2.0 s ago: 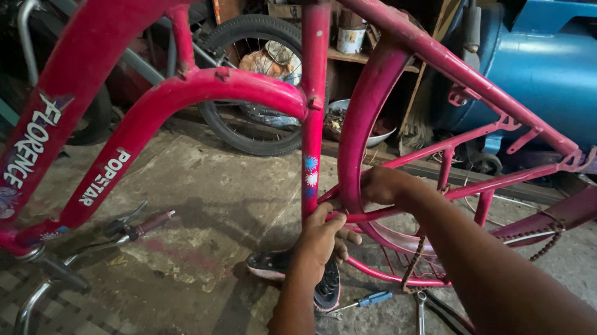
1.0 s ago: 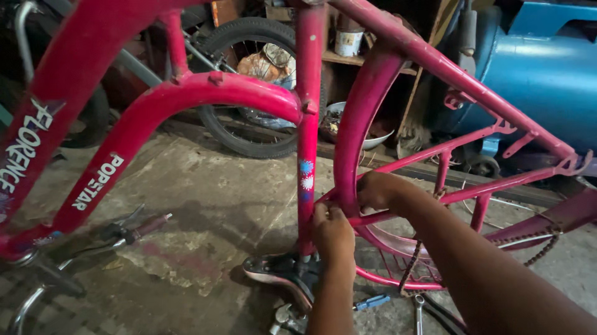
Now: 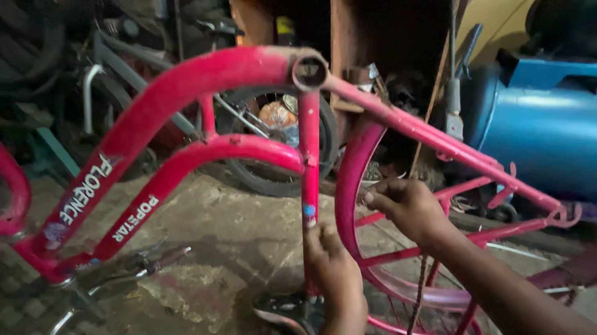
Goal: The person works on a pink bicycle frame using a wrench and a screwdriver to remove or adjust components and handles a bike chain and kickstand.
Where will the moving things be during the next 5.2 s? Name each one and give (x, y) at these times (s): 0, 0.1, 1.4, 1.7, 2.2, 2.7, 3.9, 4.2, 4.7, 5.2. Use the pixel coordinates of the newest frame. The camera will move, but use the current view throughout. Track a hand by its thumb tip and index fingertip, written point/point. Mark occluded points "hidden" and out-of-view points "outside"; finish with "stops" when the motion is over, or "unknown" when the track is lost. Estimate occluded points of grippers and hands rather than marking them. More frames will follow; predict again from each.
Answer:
blue-handled screwdriver: hidden hidden hidden hidden hidden hidden outside outside (342, 251) (485, 89)
small silver wrench: hidden hidden hidden hidden hidden hidden hidden hidden (305, 191) (339, 139)
small bolt with nut: (365, 195) (362, 187) (340, 170) (340, 171) (339, 173) (314, 202) hidden hidden hidden hidden
left hand: (329, 228)/(332, 225) (330, 209)/(339, 205) (326, 173)/(338, 171) (330, 176)/(341, 171) (331, 178)/(345, 174) (299, 207)/(302, 203) (251, 282)/(256, 281) (253, 277)/(259, 278) (283, 187)/(283, 168) (332, 158)/(329, 138)
right hand: (369, 200)/(369, 200) (367, 196)/(362, 195) (353, 175)/(352, 171) (346, 167)/(347, 179) (346, 168)/(344, 189) (333, 224)/(337, 247) outside outside (307, 231)/(307, 229) (445, 72)/(435, 100)

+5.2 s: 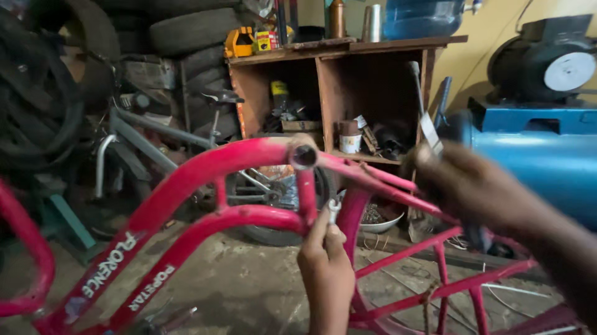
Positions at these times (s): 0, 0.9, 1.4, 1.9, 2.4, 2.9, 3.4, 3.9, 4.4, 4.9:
blue-handled screwdriver: (446, 172) (411, 201) (409, 200) (404, 186) (408, 174) (420, 192) (414, 193) (417, 194) (424, 171) (428, 160)
small silver wrench: (333, 213) hidden hidden hidden (320, 204) (333, 209) (325, 200) hidden hidden hidden
left hand: (329, 228)/(324, 208) (347, 222)/(345, 217) (342, 224)/(344, 219) (336, 222)/(336, 202) (325, 223)/(319, 202) (329, 218)/(326, 205) (328, 219)/(322, 200) (337, 216)/(326, 190) (339, 218)/(338, 196) (351, 214)/(346, 197)
right hand: (413, 159)/(410, 176) (397, 193)/(385, 188) (397, 195)/(383, 191) (393, 185)/(381, 181) (397, 176)/(388, 175) (404, 178)/(396, 176) (399, 175)/(390, 173) (399, 174)/(392, 172) (418, 180)/(411, 173) (423, 173)/(417, 141)

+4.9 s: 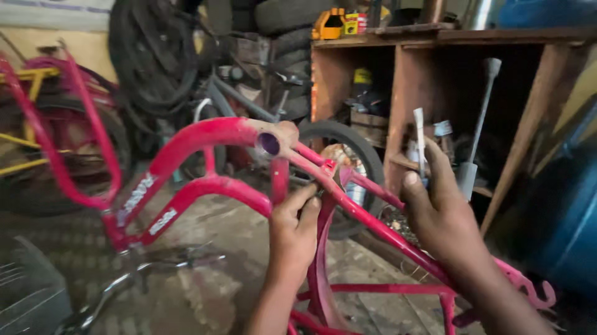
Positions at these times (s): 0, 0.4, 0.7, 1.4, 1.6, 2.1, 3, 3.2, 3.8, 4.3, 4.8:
blue-handled screwdriver: (423, 167) (413, 193) (384, 170) (390, 204) (391, 204) (375, 218) (379, 218) (381, 217) (384, 215) stops
left hand: (314, 199)/(319, 182) (320, 189)/(327, 174) (313, 186)/(315, 174) (319, 178)/(320, 191) (312, 181)/(314, 191) (303, 181)/(308, 187) (306, 184)/(308, 191) (310, 182)/(312, 190) (317, 180)/(320, 188) (318, 188)/(323, 185) (317, 196)/(323, 180)
right hand: (408, 181)/(418, 143) (411, 205)/(407, 182) (383, 187)/(385, 172) (391, 216)/(388, 203) (395, 219)/(394, 201) (389, 225)/(378, 213) (392, 218)/(377, 213) (397, 220)/(382, 214) (401, 221)/(389, 213) (395, 215)/(389, 213) (392, 212)/(385, 226)

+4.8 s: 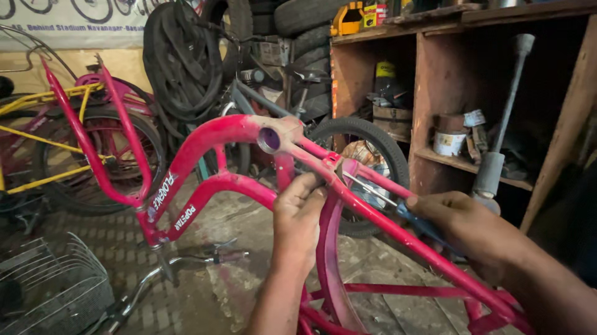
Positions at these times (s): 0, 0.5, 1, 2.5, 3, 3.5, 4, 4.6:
blue-handled screwdriver: (406, 211) (401, 211) (393, 211) (394, 197) (383, 192) (384, 167) (388, 167) (430, 184)
left hand: (323, 190)/(330, 174) (325, 194)/(333, 175) (321, 195)/(327, 175) (334, 204)/(340, 179) (335, 202)/(339, 183) (335, 209)/(332, 182) (334, 189)/(344, 178) (343, 179)/(352, 169)
right hand: (410, 206)/(403, 222) (405, 215)/(398, 225) (401, 211)/(400, 208) (389, 200)/(402, 207) (376, 192)/(384, 196) (368, 179)/(370, 153) (369, 182)/(373, 164) (365, 178)/(381, 178)

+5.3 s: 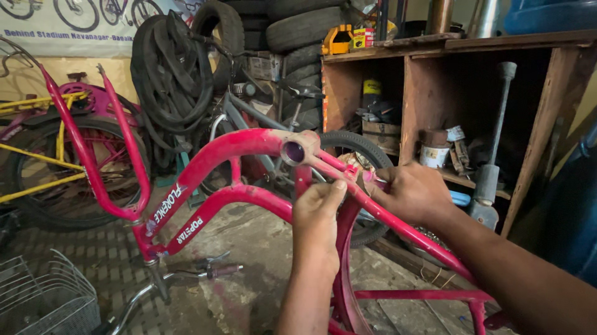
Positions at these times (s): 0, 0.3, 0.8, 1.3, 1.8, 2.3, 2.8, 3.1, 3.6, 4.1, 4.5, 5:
blue-handled screwdriver: (420, 191) (422, 191) (421, 192) (419, 191) (419, 192) (419, 191) (420, 193) (417, 189) (416, 190) (416, 191) (404, 180) hidden
pink rear fender: (342, 265) (342, 265) (342, 265) (342, 265) (342, 265) (342, 265) (342, 265) (342, 265) (342, 265) (342, 265) (342, 265) (347, 286)
left hand: (341, 184)/(345, 184) (337, 182)/(334, 173) (339, 181)/(348, 188) (341, 181)/(350, 185) (341, 182)/(348, 185) (340, 180)/(348, 190) (338, 184)/(348, 184) (330, 183)/(340, 175) (338, 185)/(342, 176) (338, 186)/(341, 174) (335, 185)/(339, 171) (341, 188)/(347, 175)
right hand: (363, 186)/(375, 181) (363, 185)/(373, 179) (361, 186)/(374, 181) (364, 186)/(379, 187) (365, 187)/(379, 188) (365, 188)/(377, 186) (363, 187)/(376, 184) (362, 186)/(375, 184) (361, 185)/(376, 185) (360, 187)/(375, 187) (362, 184)/(380, 178) (375, 203)/(367, 186)

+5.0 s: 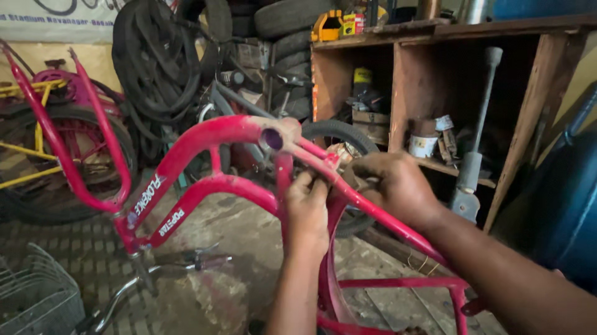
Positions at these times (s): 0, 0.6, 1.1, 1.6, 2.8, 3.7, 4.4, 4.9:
pink rear fender: (328, 265) (331, 262) (329, 258) (329, 254) (364, 266) stops
small metal bolt: hidden hidden hidden hidden (407, 181) (396, 177) (396, 174) (399, 173)
left hand: (326, 173)/(333, 161) (327, 177)/(333, 161) (326, 173)/(334, 163) (316, 177)/(317, 169) (383, 182)/(386, 166) (385, 184)/(389, 170) (388, 181)/(395, 168) (392, 181)/(398, 167)
right hand: (360, 187)/(352, 170) (355, 187)/(354, 175) (369, 192)/(358, 186) (368, 190)/(356, 174) (417, 202)/(414, 189) (412, 192)/(407, 176) (406, 176)/(407, 177) (409, 186)/(414, 173)

